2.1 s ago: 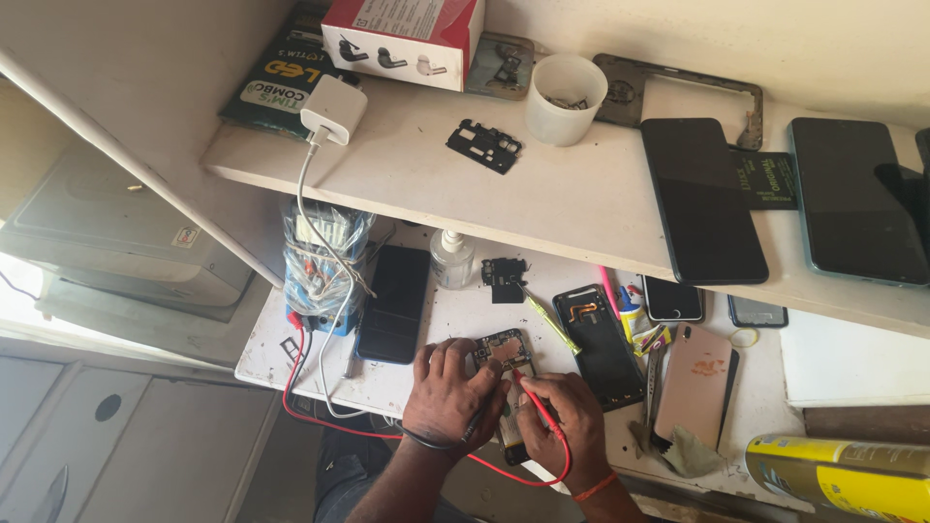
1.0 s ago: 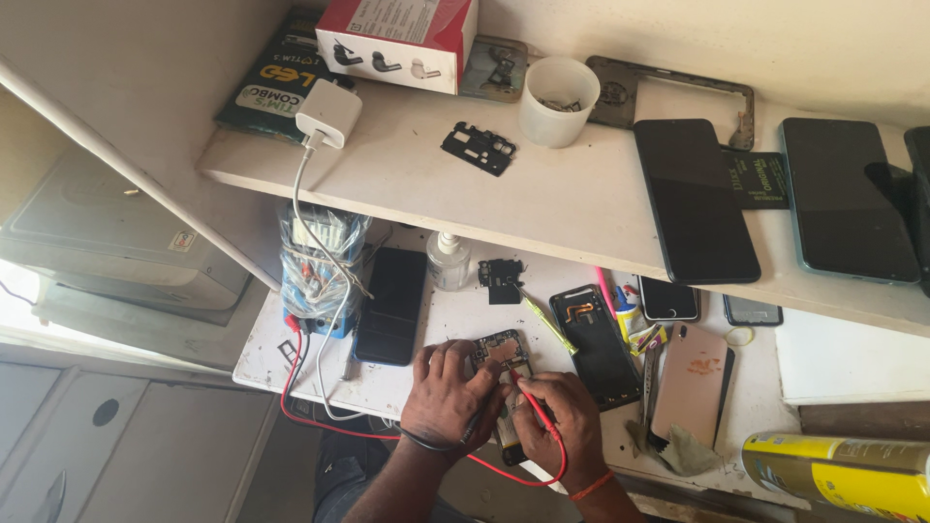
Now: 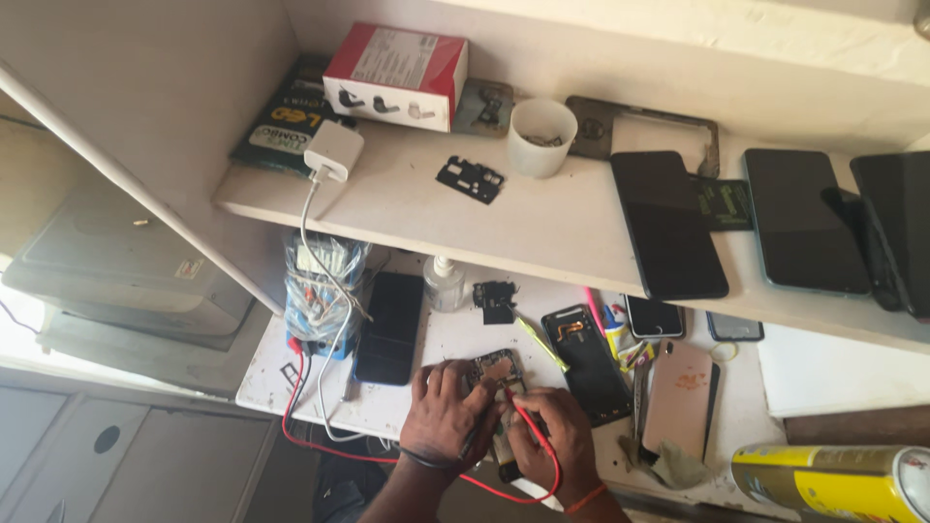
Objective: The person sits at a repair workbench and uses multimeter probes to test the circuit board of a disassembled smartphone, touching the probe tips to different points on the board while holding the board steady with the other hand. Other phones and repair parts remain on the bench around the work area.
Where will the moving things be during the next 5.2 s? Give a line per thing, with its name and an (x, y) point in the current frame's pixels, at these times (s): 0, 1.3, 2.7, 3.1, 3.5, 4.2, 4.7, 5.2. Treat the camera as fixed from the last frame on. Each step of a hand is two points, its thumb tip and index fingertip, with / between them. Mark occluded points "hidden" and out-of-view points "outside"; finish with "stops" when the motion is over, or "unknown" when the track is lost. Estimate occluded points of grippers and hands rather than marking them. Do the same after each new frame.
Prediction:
red multimeter probe: (527, 421) (538, 399) (552, 404) (552, 405) (544, 402) (535, 417) (531, 424) (533, 425)
left hand: (500, 408)/(494, 373) (499, 406)/(478, 380) (500, 409)/(481, 383) (502, 409)/(485, 378) (497, 405)/(474, 389) (494, 405)/(471, 388) (497, 403)/(476, 385) (504, 408)/(490, 381)
right hand: (520, 419)/(520, 400) (520, 403)/(520, 381) (537, 414)/(537, 386) (535, 411)/(536, 387) (535, 407)/(545, 375) (529, 416)/(526, 394) (522, 420)/(515, 399) (524, 418)/(517, 396)

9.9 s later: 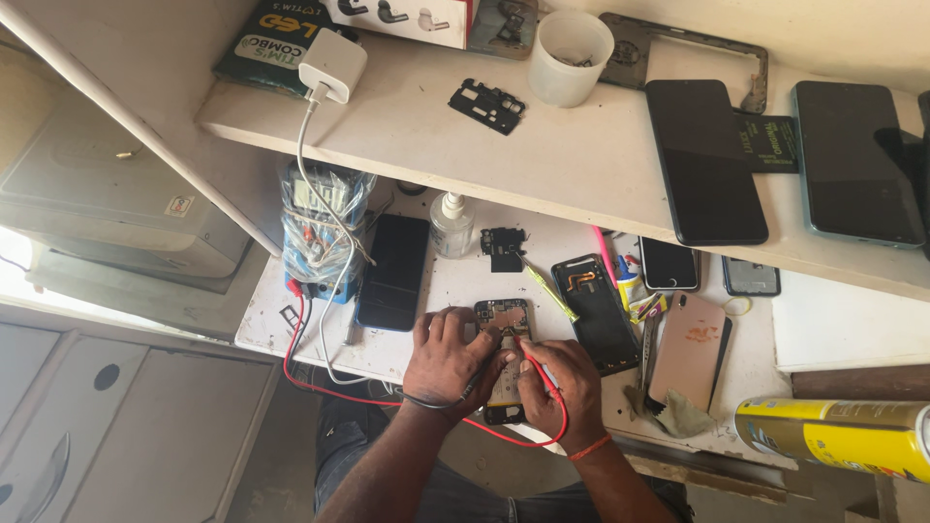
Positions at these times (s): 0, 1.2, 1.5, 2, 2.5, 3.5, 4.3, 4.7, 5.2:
red multimeter probe: (542, 372) (543, 373) (545, 375) (546, 371) (556, 351) (542, 362) (541, 359) (536, 369) (536, 367)
black multimeter probe: (480, 370) (481, 370) (481, 370) (480, 368) (481, 368) (480, 370) (475, 364) (457, 354) (464, 345)
left hand: (508, 357)/(494, 332) (509, 355)/(495, 330) (509, 355)/(496, 333) (510, 354)/(495, 332) (512, 358)/(490, 332) (513, 360)/(491, 327) (509, 356)/(482, 318) (500, 344)/(479, 328) (503, 342)/(482, 325)
right hand: (530, 365)/(524, 343) (532, 364)/(524, 343) (533, 365)/(526, 345) (534, 361)/(527, 342) (542, 348)/(550, 316) (537, 360)/(532, 335) (535, 362)/(538, 339) (526, 364)/(528, 346) (530, 365)/(530, 347)

